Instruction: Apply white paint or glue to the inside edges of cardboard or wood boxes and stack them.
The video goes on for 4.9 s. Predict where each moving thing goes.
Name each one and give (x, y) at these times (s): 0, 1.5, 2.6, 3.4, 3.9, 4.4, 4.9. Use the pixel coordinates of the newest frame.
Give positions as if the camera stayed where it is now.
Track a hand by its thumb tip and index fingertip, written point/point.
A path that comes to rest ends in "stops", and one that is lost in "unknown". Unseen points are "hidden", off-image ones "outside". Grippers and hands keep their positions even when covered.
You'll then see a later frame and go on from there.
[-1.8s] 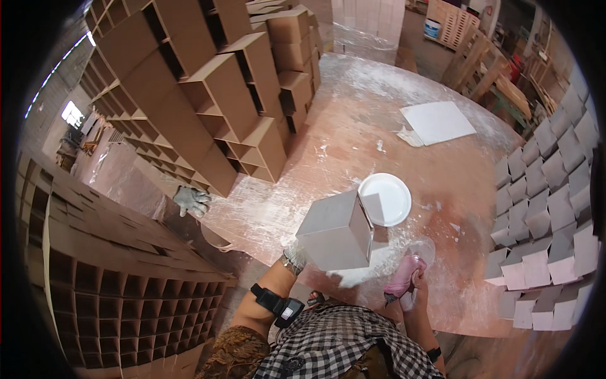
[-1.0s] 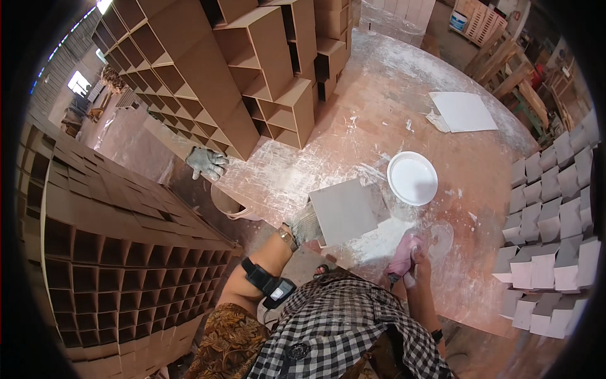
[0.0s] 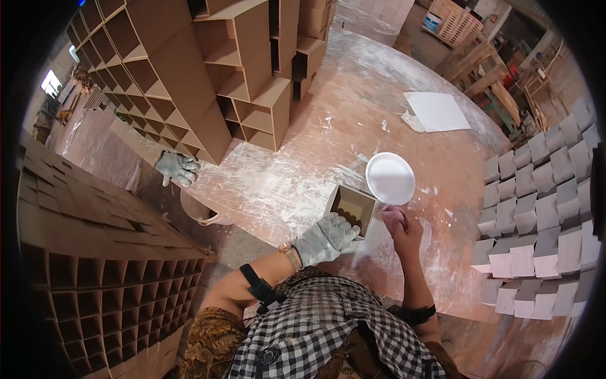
white painted box: (349, 212) (351, 210) (344, 216) (415, 206) (442, 210) (476, 224) (478, 225)
pink cloth: (393, 219) (404, 281) (380, 276) (426, 288) (430, 301) (486, 249) (495, 255)
left hand: (352, 245)/(356, 227) (320, 224)/(338, 213) (320, 230)/(324, 228) (431, 193)/(425, 187) (459, 194)/(454, 193) (483, 211)/(481, 210) (482, 214)/(480, 212)
right hand: (395, 222)/(395, 208) (406, 279)/(407, 269) (386, 277)/(378, 268) (433, 282)/(435, 275) (436, 295)/(441, 286) (476, 259)/(492, 249) (492, 257)/(503, 252)

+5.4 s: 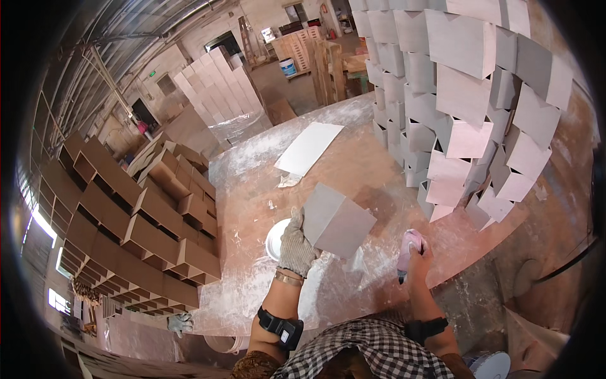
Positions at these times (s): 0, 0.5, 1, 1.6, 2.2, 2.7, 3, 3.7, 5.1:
white painted box: (337, 220) (379, 200) hidden hidden hidden hidden hidden hidden hidden
pink cloth: (409, 250) (438, 264) (482, 301) (467, 315) (465, 313) (463, 276) (416, 268) (345, 271) (349, 277)
left hand: (295, 213)/(312, 209) (370, 236)/(372, 227) unknown
right hand: (409, 247)/(415, 236) (436, 267)/(438, 258) (486, 298)/(491, 291) (472, 312)/(476, 306) (471, 309)/(474, 304) (473, 270)/(468, 259) (425, 258)/(416, 256) (349, 260)/(340, 265) (342, 267)/(338, 269)

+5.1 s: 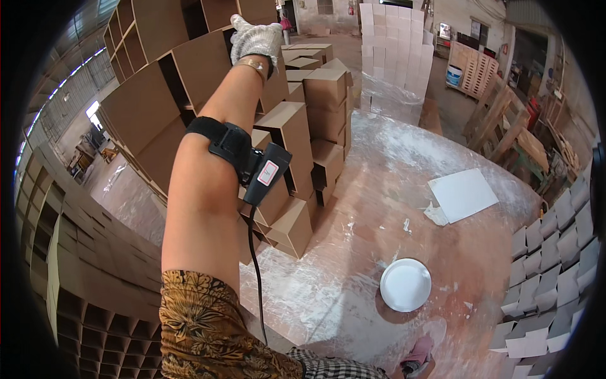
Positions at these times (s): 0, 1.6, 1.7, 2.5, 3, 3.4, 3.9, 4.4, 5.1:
pink cloth: (419, 352) (414, 357) (415, 359) (416, 368) (415, 369) (409, 365) (405, 352) (417, 301) (429, 301)
brown open-ended box: (246, 11) (246, 11) (246, 11) (380, 75) (343, 187) (345, 195) (351, 199) (362, 334) (372, 338)
stack of two brown boxes: (267, 68) (271, 54) (275, 57) (385, 152) (337, 232) (344, 237) stops
left hand: (269, 33)/(244, 20) (272, 63)/(271, 64) (277, 63)/(276, 64) (384, 175)/(379, 172) (342, 252)/(342, 249) (336, 251)/(319, 235) (359, 223)/(356, 215) (350, 341)/(353, 330) (354, 342)/(362, 335)
right hand: (422, 341)/(416, 338) (425, 355)/(418, 352) (426, 356)/(419, 352) (429, 364)/(423, 359) (426, 366)/(420, 360) (421, 360)/(413, 356) (419, 344)/(411, 339) (417, 305)/(421, 301) (429, 297)/(427, 290)

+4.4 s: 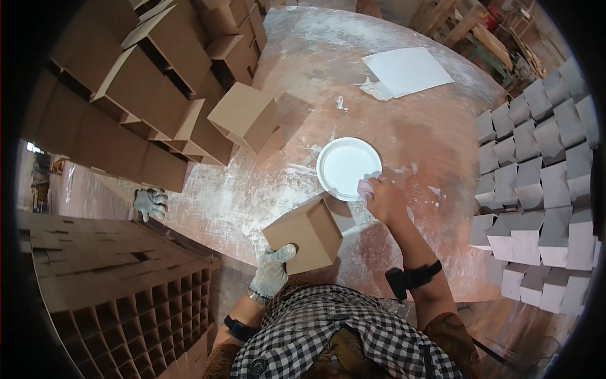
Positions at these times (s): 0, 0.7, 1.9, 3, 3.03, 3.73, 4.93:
pink cloth: (366, 187) (382, 186) (344, 244) (344, 255) (346, 257) (352, 230) (333, 241)
brown open-ended box: (303, 237) (321, 240) (321, 245) (324, 245) (325, 246) (325, 241) (318, 233)
left hand: (291, 248)/(294, 235) (302, 249)/(312, 238) (304, 253)/(311, 239) (308, 252)/(316, 240) (308, 252)/(317, 241) (306, 245)/(314, 235) (294, 256)/(301, 243)
right hand: (367, 192)/(371, 187) (381, 181)/(377, 173) (353, 242)/(345, 225) (348, 256)/(342, 243) (352, 260)/(345, 247) (359, 232)/(352, 217) (343, 247)/(335, 232)

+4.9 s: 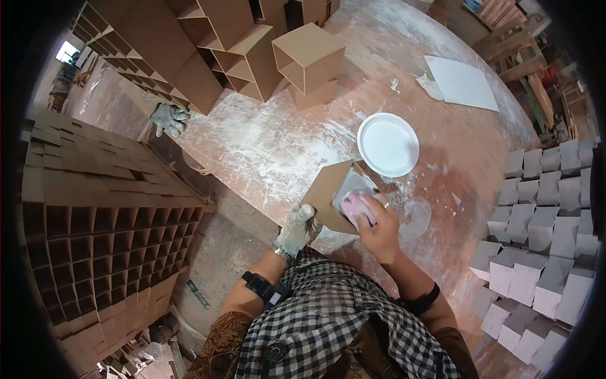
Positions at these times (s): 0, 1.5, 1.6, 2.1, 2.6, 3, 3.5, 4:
pink cloth: (356, 207) (355, 222) (358, 216) (364, 200) (348, 216) (360, 219) (380, 211) (359, 199)
brown open-ended box: (339, 196) (339, 211) (341, 212) (342, 209) (341, 211) (341, 211) (343, 208) (340, 206)
left hand: (306, 212)/(316, 202) (311, 207)/(324, 203) (315, 207)/(328, 202) (326, 206)/(335, 199) (316, 206)/(325, 200) (323, 223)/(325, 208) (324, 224)/(326, 214) (320, 200)/(328, 192)
right hand: (363, 216)/(362, 197) (364, 234)/(358, 218) (360, 223)/(361, 206) (365, 194)/(371, 182) (356, 230)/(349, 215) (364, 230)/(364, 212) (382, 198)/(378, 197) (365, 213)/(362, 192)

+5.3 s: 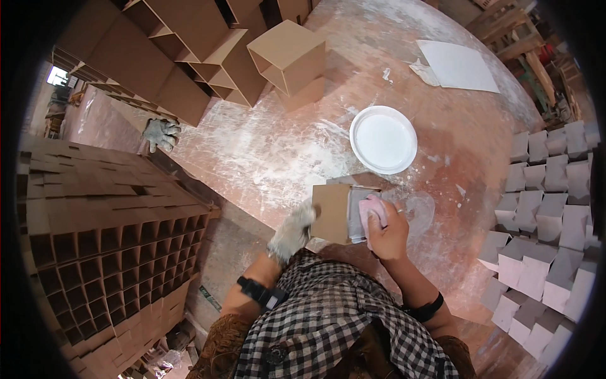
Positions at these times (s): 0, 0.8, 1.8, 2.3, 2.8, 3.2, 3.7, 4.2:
pink cloth: (371, 211) (350, 210) (349, 230) (361, 195) (357, 215) (351, 194) (361, 236) (343, 217)
left hand: (320, 212)/(332, 200) (314, 210)/(323, 201) (311, 213)/(321, 208) (327, 217)/(335, 210) (320, 214)/(333, 207) (313, 200)/(327, 198) stops
right hand: (373, 216)/(378, 199) (360, 224)/(349, 205) (356, 242)/(351, 229) (361, 202)/(369, 188) (366, 227)/(361, 212) (361, 205)/(353, 192) (371, 249)/(360, 242) (358, 230)/(344, 213)

